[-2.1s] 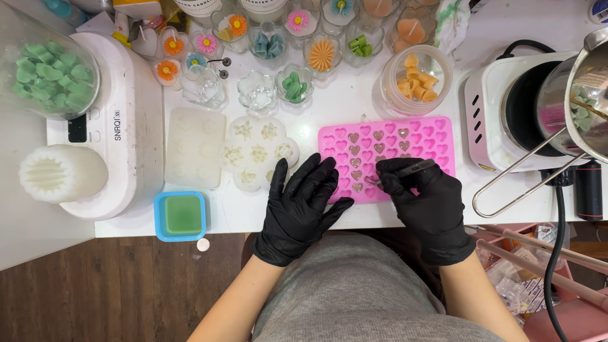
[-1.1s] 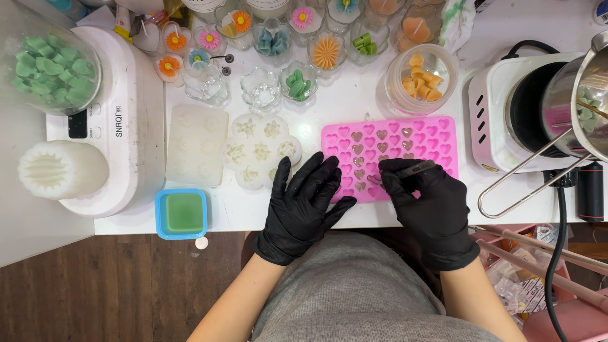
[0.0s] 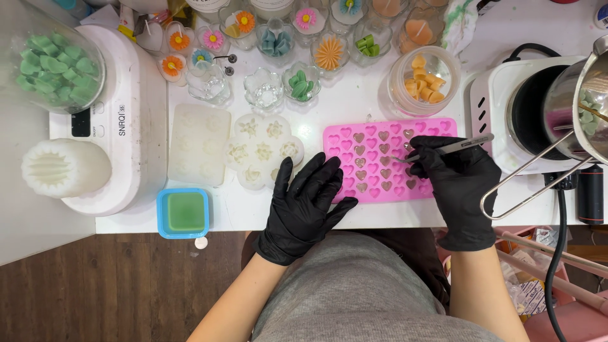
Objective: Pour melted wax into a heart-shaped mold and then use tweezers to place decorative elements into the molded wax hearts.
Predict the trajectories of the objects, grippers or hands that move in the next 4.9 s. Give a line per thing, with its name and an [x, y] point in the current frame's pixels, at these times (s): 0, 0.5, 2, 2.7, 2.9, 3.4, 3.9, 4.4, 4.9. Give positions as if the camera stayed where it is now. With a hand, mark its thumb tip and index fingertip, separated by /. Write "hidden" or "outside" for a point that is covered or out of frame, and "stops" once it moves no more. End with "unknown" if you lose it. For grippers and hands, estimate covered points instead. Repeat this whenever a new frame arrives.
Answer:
metal tweezers: [445, 150] [432, 144] [425, 148] [422, 146] [423, 146] [440, 162] [411, 197] [392, 185] [407, 180]
left hand: [349, 199]/[337, 173] [348, 200]/[336, 173] [331, 184]/[335, 163] stops
right hand: [423, 154]/[419, 144] [413, 148]/[412, 135] [403, 151]/[401, 138] [402, 151]/[401, 143] [402, 150]/[402, 141] [419, 166]/[417, 150] [393, 196]/[402, 190] [383, 193]/[373, 183] [391, 192]/[392, 182]

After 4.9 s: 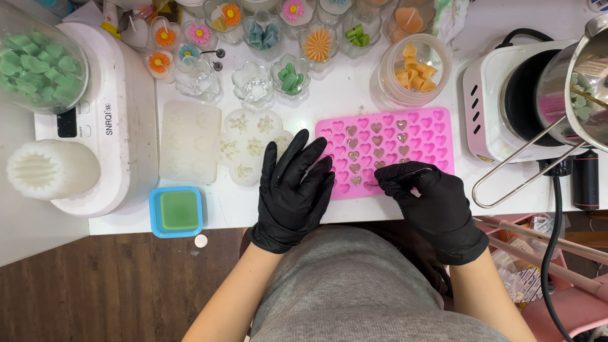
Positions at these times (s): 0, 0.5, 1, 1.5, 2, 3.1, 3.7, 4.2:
metal tweezers: [404, 174] [422, 163] [394, 176] [395, 170] [431, 143] [418, 138] [458, 155] [521, 232]
right hand: [387, 186]/[388, 176] [398, 173]/[401, 162] [379, 185]/[379, 176] [382, 178]/[382, 168] [408, 152]/[402, 142] [401, 144]/[400, 136] [420, 164]/[426, 148] [480, 213]/[493, 198]

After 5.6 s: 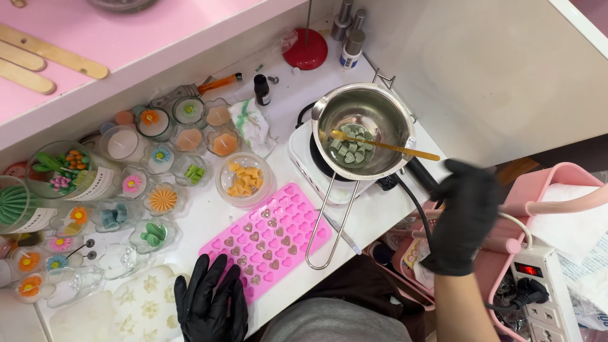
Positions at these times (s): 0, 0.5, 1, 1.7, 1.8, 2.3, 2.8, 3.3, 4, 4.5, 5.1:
long gold spoon: [386, 146] [386, 146] [375, 132] [387, 125] [397, 132] [377, 128] [389, 131] [380, 116] [400, 130] [390, 136] [405, 113]
left hand: [238, 286]/[237, 268] [238, 284]/[239, 266] [242, 284]/[240, 265] [246, 280]/[244, 264] [245, 281]/[244, 264] [242, 281]/[240, 264] [240, 279]/[239, 262] [241, 279]/[239, 262] [242, 280]/[241, 262] [242, 280]/[241, 262] [253, 255]/[250, 232]
right hand: [449, 174]/[446, 164] [401, 179]/[405, 163] [394, 133]/[395, 119] [408, 129]/[400, 124] [411, 132]/[401, 124] [395, 130]/[390, 120] [402, 123]/[392, 114] [398, 118]/[388, 106] [415, 116]/[405, 107] [403, 124]/[398, 116] [417, 113]/[409, 104]

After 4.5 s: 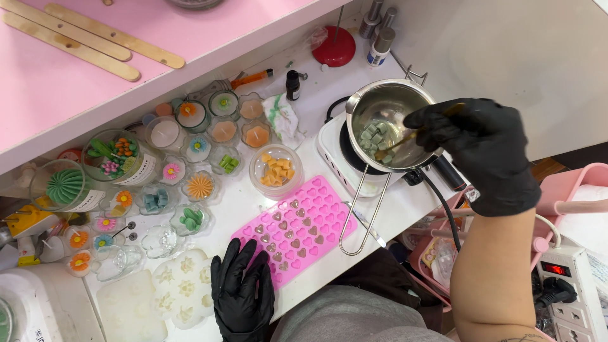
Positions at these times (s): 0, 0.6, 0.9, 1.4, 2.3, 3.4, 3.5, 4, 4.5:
long gold spoon: [416, 134] [432, 112] [433, 130] [438, 124] [411, 152] [427, 167] [420, 162] [460, 141] [458, 158]
steel melting pot with wire handle: [391, 125] [391, 125] [386, 127] [382, 127] [379, 138] [382, 142] [382, 143] [387, 143] [392, 142]
left hand: [265, 271]/[265, 252] [280, 245]/[278, 222] [370, 220]/[338, 174] [339, 194]/[329, 159] [333, 208]/[325, 169] [332, 213]/[325, 174] [334, 212]/[326, 174] [339, 214]/[330, 175] [345, 213]/[336, 173]
right hand: [431, 123]/[427, 114] [446, 112]/[438, 102] [442, 112]/[430, 113] [447, 110]/[436, 109] [440, 134]/[429, 132] [450, 152]/[446, 155] [440, 152]/[440, 149] [475, 145]/[484, 134] [483, 145]/[476, 144]

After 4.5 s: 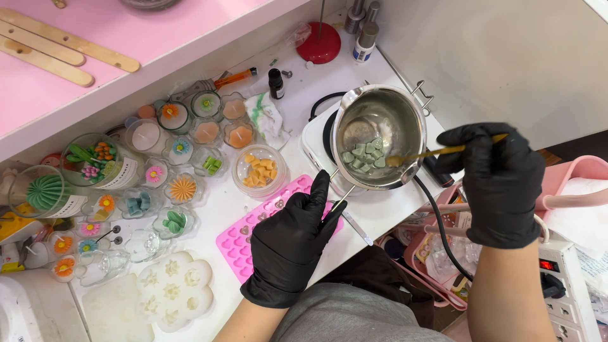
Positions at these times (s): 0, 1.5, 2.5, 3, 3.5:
long gold spoon: [447, 150] [470, 146] [460, 145] [453, 142] [443, 159]
left hand: [335, 210]/[324, 170] [347, 209]/[334, 172] stops
right hand: [470, 136]/[463, 135] [488, 150]/[486, 142] [478, 146]/[476, 142] [465, 147]/[462, 137] [459, 150]/[456, 146]

